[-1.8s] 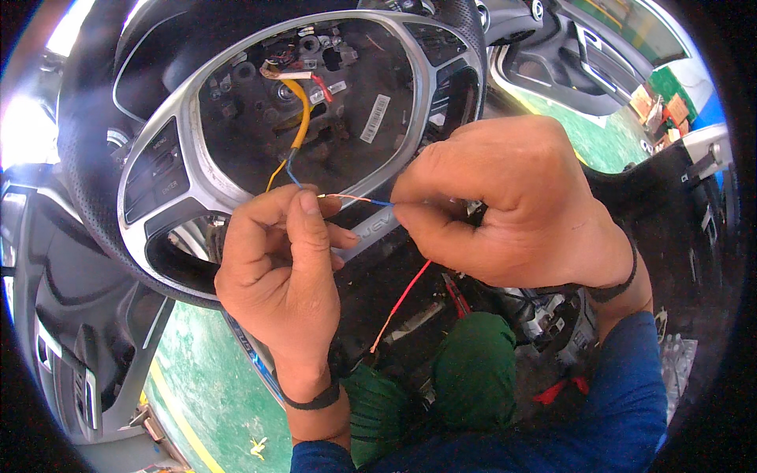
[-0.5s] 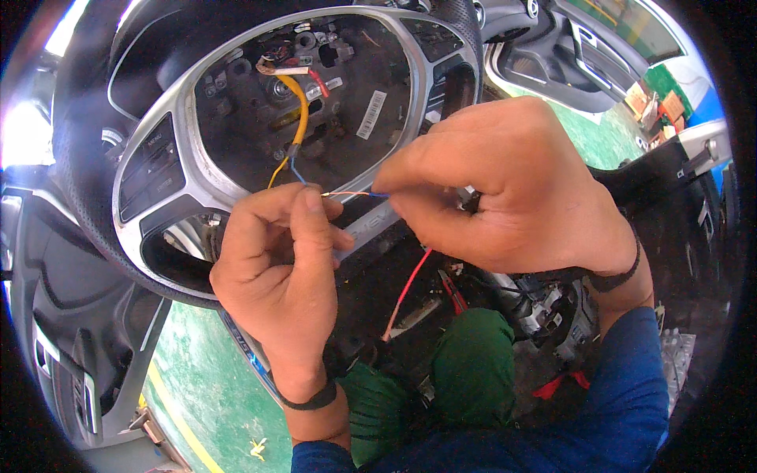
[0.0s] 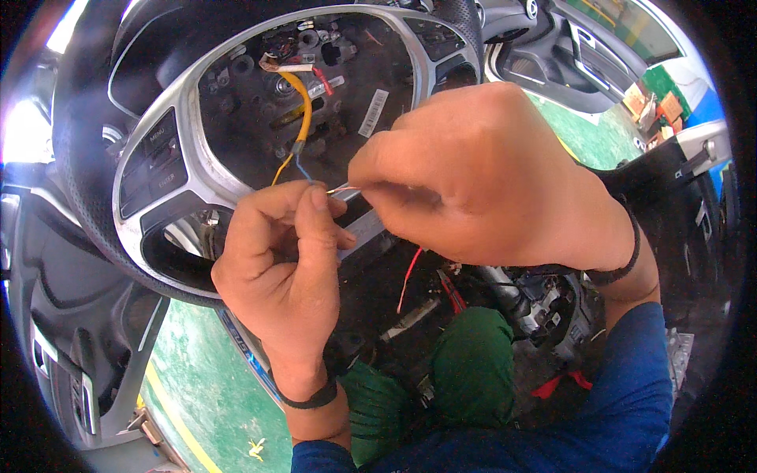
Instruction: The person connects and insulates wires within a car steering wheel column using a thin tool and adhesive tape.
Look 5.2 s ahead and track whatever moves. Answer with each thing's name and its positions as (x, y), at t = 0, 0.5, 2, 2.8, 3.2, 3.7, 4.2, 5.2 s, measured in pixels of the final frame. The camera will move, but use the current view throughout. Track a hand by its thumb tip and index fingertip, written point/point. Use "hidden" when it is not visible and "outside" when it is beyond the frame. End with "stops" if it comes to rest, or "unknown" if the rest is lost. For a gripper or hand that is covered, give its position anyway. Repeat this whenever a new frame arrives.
red and blue wire lead with stripped ends: (415, 258) (415, 259) (399, 259) (385, 261) (385, 263) (384, 255) (417, 277) (457, 287)
left hand: (317, 192)/(316, 192) (307, 192)/(309, 197) (325, 198)/(307, 184) (318, 202)/(304, 190) (315, 201)/(305, 188) (316, 200)/(306, 188) (335, 221)/(320, 211) (288, 239)/(279, 236)
right hand: (400, 185)/(390, 173) (381, 194)/(368, 180) (370, 186)/(360, 181) (369, 191)/(349, 182) (367, 190)/(348, 187) (378, 185)/(358, 177) (393, 203)/(374, 192) (469, 243)/(468, 228)

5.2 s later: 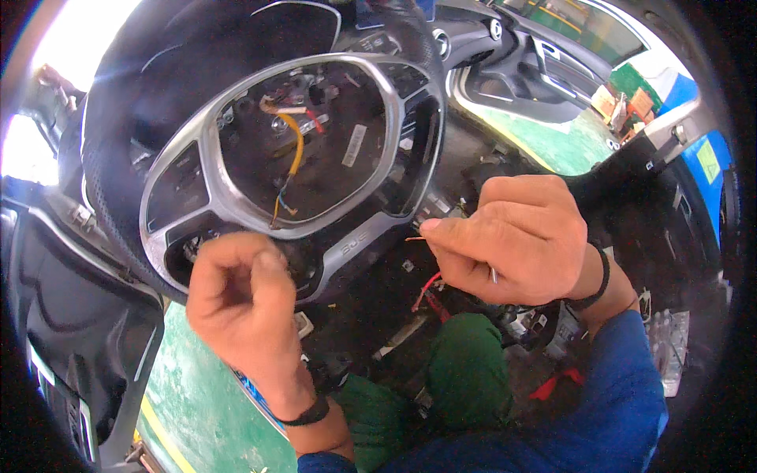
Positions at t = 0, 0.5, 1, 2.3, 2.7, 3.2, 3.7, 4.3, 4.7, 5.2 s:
red and blue wire lead with stripped ends: (433, 280) (437, 313) (435, 320) (448, 240) (466, 270) (476, 196) (424, 253) (434, 236) (445, 215) (439, 222)
yellow-sleeved cable with blue and yellow wires: (298, 153) (298, 153) (298, 153) (298, 153) (298, 153) (298, 153) (303, 152) (327, 138) (342, 127) (338, 142)
left hand: (289, 254)/(282, 251) (382, 265)/(374, 247) (370, 256)/(358, 251) (415, 266)/(425, 260) (444, 273)/(450, 273) (372, 248)/(370, 245) (303, 225)/(266, 190) (314, 203)/(306, 175) (310, 187)/(321, 171) (318, 194)/(333, 183)
right hand: (439, 245)/(435, 230) (419, 261)/(423, 247) (424, 285)/(419, 264) (491, 270)/(483, 235) (479, 293)/(461, 276) (479, 231)/(466, 216) (402, 209)/(393, 189) (375, 188)/(367, 186) (399, 168)/(394, 165) (391, 181)/(392, 176)

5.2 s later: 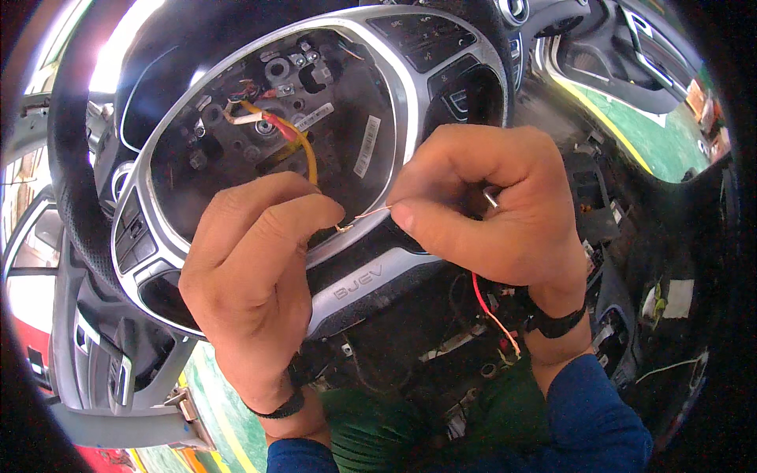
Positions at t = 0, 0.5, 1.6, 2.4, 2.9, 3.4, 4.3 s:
red and blue wire lead with stripped ends: (475, 284) (476, 285) (466, 285) (460, 286) (456, 284) (454, 282) (440, 208)
left hand: (309, 222)/(321, 212) (308, 228)/(319, 219) (308, 228)/(323, 214) (308, 238)/(325, 213) (312, 218)/(323, 205) (308, 213)/(316, 213) (310, 211)/(325, 200)
right hand: (413, 209)/(414, 202) (408, 215)/(411, 213) (404, 212)/(404, 212) (399, 212)/(400, 213) (398, 210)/(398, 210) (398, 211)/(398, 208) (402, 204)/(398, 202)

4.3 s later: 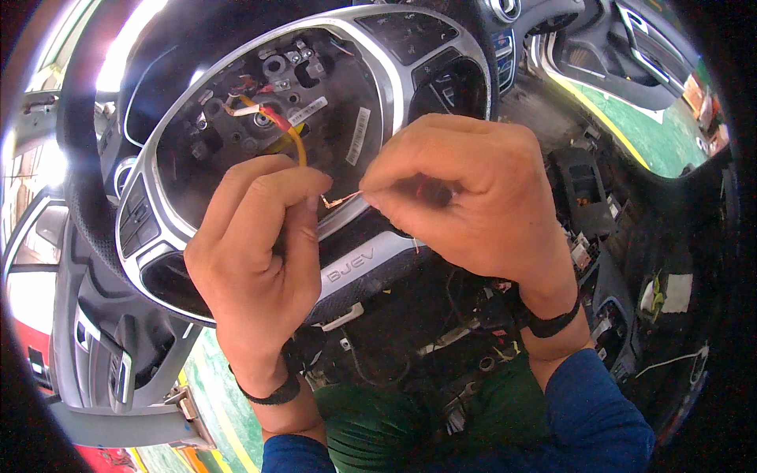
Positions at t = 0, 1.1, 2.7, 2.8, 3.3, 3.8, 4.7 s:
red and blue wire lead with stripped ends: (422, 192) (408, 232) (342, 198) (335, 202) (380, 197) (383, 205) (356, 212)
left hand: (298, 197)/(312, 185) (309, 212)/(301, 197) (312, 214)/(310, 199) (309, 215)/(305, 199) (301, 206)/(298, 188) (300, 212)/(288, 202) (304, 231)/(291, 214)
right hand: (385, 189)/(381, 186) (376, 192)/(372, 180) (374, 193)/(361, 184) (374, 193)/(359, 186) (361, 195)/(356, 186) (346, 206)/(346, 190) (383, 225)/(373, 205)

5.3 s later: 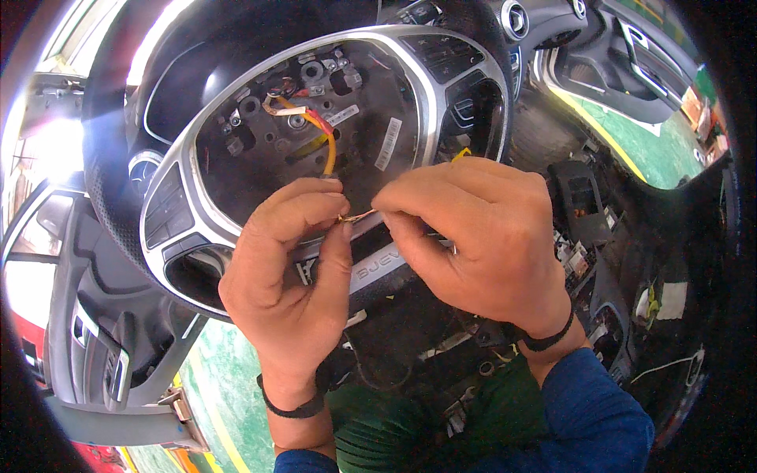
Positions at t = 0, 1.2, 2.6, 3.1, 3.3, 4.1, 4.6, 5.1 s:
red and blue wire lead with stripped ends: (368, 214) (370, 228) (336, 235) (331, 235) (329, 236) (383, 244) (391, 244) (400, 248)
left hand: (337, 228)/(331, 205) (345, 238)/(328, 210) (322, 237)/(266, 199) (323, 245)/(294, 218) (324, 246)/(300, 222) (327, 238)/(310, 231) (315, 244)/(312, 233) (323, 246)/(320, 233)
right hand: (407, 208)/(400, 201) (394, 230)/(391, 216) (367, 240)/(373, 234) (367, 241)/(362, 226) (364, 241)/(362, 224) (353, 237)/(362, 228) (353, 234)/(360, 221) (355, 241)/(362, 224)

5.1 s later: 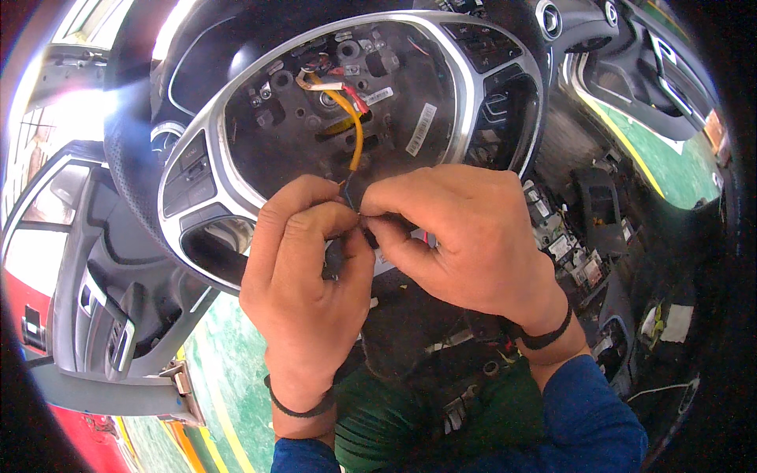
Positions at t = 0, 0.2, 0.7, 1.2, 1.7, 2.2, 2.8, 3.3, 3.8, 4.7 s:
red and blue wire lead with stripped ends: (425, 236) (424, 243) (422, 241) (352, 220) (419, 237) (355, 221) (354, 221) (348, 217) (393, 224) (442, 239)
left hand: (345, 229)/(344, 215) (343, 233)/(342, 220) (343, 232)/(341, 225) (324, 227)/(325, 215) (339, 232)/(335, 220) (335, 228)/(334, 218) (332, 231)/(330, 222) (319, 227)/(320, 215) (319, 239)/(316, 231) (334, 242)/(317, 227)
right hand: (379, 225)/(388, 208) (378, 228)/(386, 212) (376, 229)/(379, 212) (381, 220)/(369, 205) (382, 221)/(373, 204) (382, 220)/(373, 207) (378, 223)/(369, 208) (383, 219)/(376, 206) (380, 235)/(391, 218) (395, 224)/(392, 211)

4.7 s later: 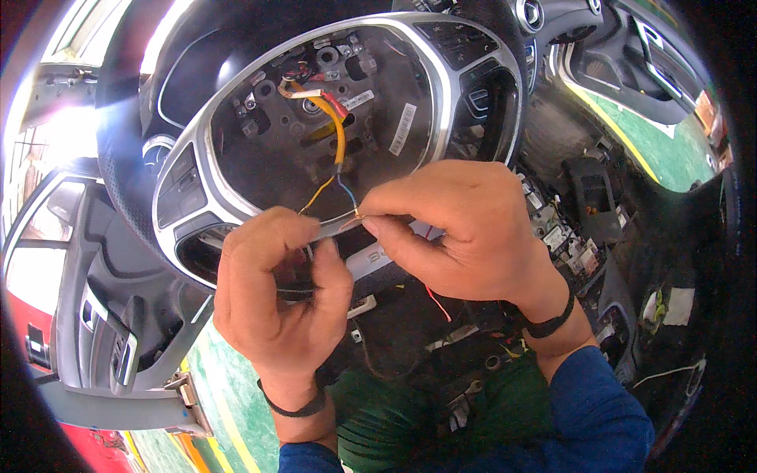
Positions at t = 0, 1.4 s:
red and blue wire lead with stripped ends: (428, 234) (448, 266)
yellow-sleeved cable with blue and yellow wires: (341, 138) (358, 128)
left hand: (323, 243)/(304, 228) (342, 217)/(335, 195)
right hand: (382, 222)/(377, 209) (401, 199)/(399, 187)

